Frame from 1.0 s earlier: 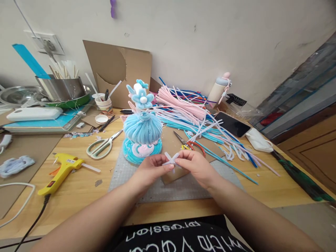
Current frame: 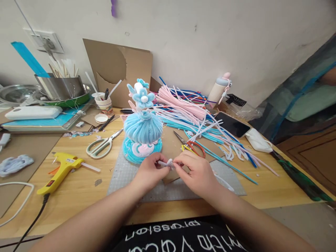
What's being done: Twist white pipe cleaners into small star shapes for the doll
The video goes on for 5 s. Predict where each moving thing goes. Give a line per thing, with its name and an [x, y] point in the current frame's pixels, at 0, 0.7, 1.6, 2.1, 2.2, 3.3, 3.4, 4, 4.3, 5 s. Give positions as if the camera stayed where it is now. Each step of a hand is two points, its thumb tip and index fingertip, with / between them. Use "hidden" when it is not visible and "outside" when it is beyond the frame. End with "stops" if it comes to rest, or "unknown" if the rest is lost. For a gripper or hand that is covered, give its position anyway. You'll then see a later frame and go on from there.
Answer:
white pipe cleaner star: [170, 164] [167, 160] [165, 157] [169, 160] [170, 161] [171, 164] [170, 162] [169, 158] stops
left hand: [170, 167]/[168, 165] [169, 162]/[166, 163] [166, 153]/[164, 157] [167, 158]/[168, 155] [170, 162]/[172, 157] [174, 167]/[174, 167] [174, 164]/[172, 165] [171, 161]/[167, 160] [169, 158]/[166, 158] [170, 158]/[170, 158]
right hand: [177, 164]/[173, 167] [173, 166]/[171, 168] [173, 166]/[167, 166] [178, 162]/[172, 161] [180, 162]/[173, 161] [176, 167]/[178, 169] [177, 166]/[178, 169] [175, 166]/[169, 162] [175, 165]/[165, 160] [175, 164]/[167, 162]

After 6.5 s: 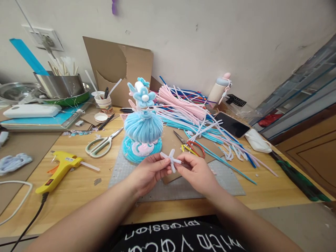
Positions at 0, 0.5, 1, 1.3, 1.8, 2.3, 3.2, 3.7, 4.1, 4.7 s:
white pipe cleaner star: [171, 159] [172, 163] [174, 176] [168, 165] [166, 157] [167, 156] [173, 161] [172, 164] [172, 161] [175, 162]
left hand: [171, 160]/[172, 161] [173, 163]/[173, 166] [177, 180]/[174, 179] [172, 167]/[169, 168] [168, 157]/[164, 160] [164, 156]/[165, 155] [171, 166]/[173, 161] [173, 164]/[174, 165] [173, 163]/[171, 162] [175, 165]/[170, 153]
right hand: [175, 165]/[173, 166] [176, 167]/[174, 167] [178, 173]/[181, 177] [175, 165]/[177, 170] [174, 167]/[168, 166] [176, 165]/[167, 162] [176, 163]/[173, 163] [176, 165]/[170, 164] [175, 165]/[172, 161] [176, 162]/[174, 162]

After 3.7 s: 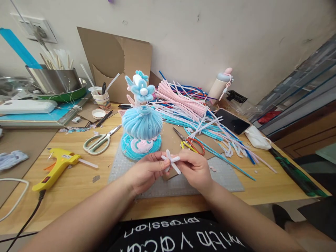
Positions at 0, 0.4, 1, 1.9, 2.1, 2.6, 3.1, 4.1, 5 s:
white pipe cleaner star: [171, 161] [171, 158] [175, 159] [177, 174] [177, 180] [178, 194] [178, 190] [174, 161] [168, 156]
left hand: [172, 161]/[173, 162] [172, 160]/[170, 159] [174, 162]/[169, 149] [175, 173]/[178, 174] [171, 180]/[181, 182] [166, 196]/[175, 203] [170, 198]/[177, 199] [178, 166]/[174, 162] [170, 158]/[166, 157]
right hand: [176, 162]/[170, 161] [174, 162]/[172, 158] [175, 159]/[173, 158] [181, 173]/[177, 174] [186, 180]/[179, 182] [190, 198]/[183, 199] [191, 193]/[183, 192] [175, 161]/[178, 167] [175, 164]/[171, 161]

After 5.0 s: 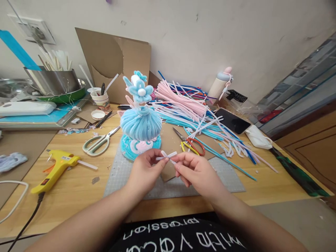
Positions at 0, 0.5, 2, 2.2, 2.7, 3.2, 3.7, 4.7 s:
white pipe cleaner star: [167, 157] [166, 155] [172, 163] [172, 164] [169, 162] [168, 161] [169, 160] [165, 154]
left hand: [169, 159]/[166, 158] [169, 157]/[164, 157] [171, 161]/[170, 162] [173, 163]/[172, 170] [173, 161]/[169, 167] [171, 159]/[169, 165] [170, 157]/[167, 164] [169, 155]/[167, 154]
right hand: [174, 165]/[171, 162] [169, 167]/[173, 167] [172, 159]/[172, 159] [173, 161]/[173, 161] [175, 164]/[172, 164] [175, 160]/[172, 160] [175, 160]/[173, 161] [170, 156]/[169, 159]

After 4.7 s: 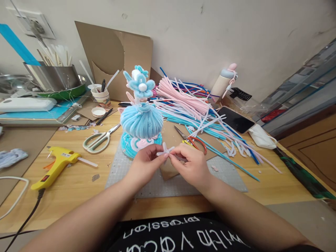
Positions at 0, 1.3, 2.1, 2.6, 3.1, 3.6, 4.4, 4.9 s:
white pipe cleaner star: [166, 152] [172, 159] [169, 160] [167, 159] [167, 156] [167, 157] [167, 152] [168, 152]
left hand: [170, 154]/[168, 153] [171, 160]/[175, 163] [171, 159]/[168, 161] [171, 160]/[168, 161] [165, 156]/[165, 156] [167, 157]/[169, 157] [170, 154]/[170, 156] [171, 156]/[166, 152]
right hand: [171, 155]/[170, 158] [176, 154]/[177, 156] [176, 159]/[170, 160] [174, 162]/[174, 165] [176, 159]/[171, 157] [178, 158]/[170, 158] [174, 155]/[170, 157] [169, 154]/[170, 155]

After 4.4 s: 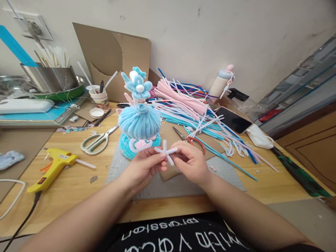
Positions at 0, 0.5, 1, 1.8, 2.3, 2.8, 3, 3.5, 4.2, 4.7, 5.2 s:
white pipe cleaner star: [165, 153] [166, 153] [164, 155] [167, 158] [168, 161] [167, 158] [164, 156] [163, 153] [164, 152] [164, 154] [164, 156]
left hand: [168, 155]/[168, 157] [169, 156]/[165, 153] [169, 156]/[167, 156] [171, 162]/[165, 163] [171, 163]/[170, 165] [171, 161]/[167, 162] [170, 160]/[165, 161] [170, 157]/[161, 159] [168, 154]/[165, 152] [164, 147]/[165, 150] [166, 151]/[164, 154]
right hand: [172, 155]/[169, 157] [167, 154]/[168, 156] [170, 155]/[170, 155] [171, 158]/[170, 159] [173, 160]/[173, 161] [171, 159]/[170, 161] [171, 160]/[167, 160] [167, 157]/[167, 156] [167, 153]/[169, 155] stops

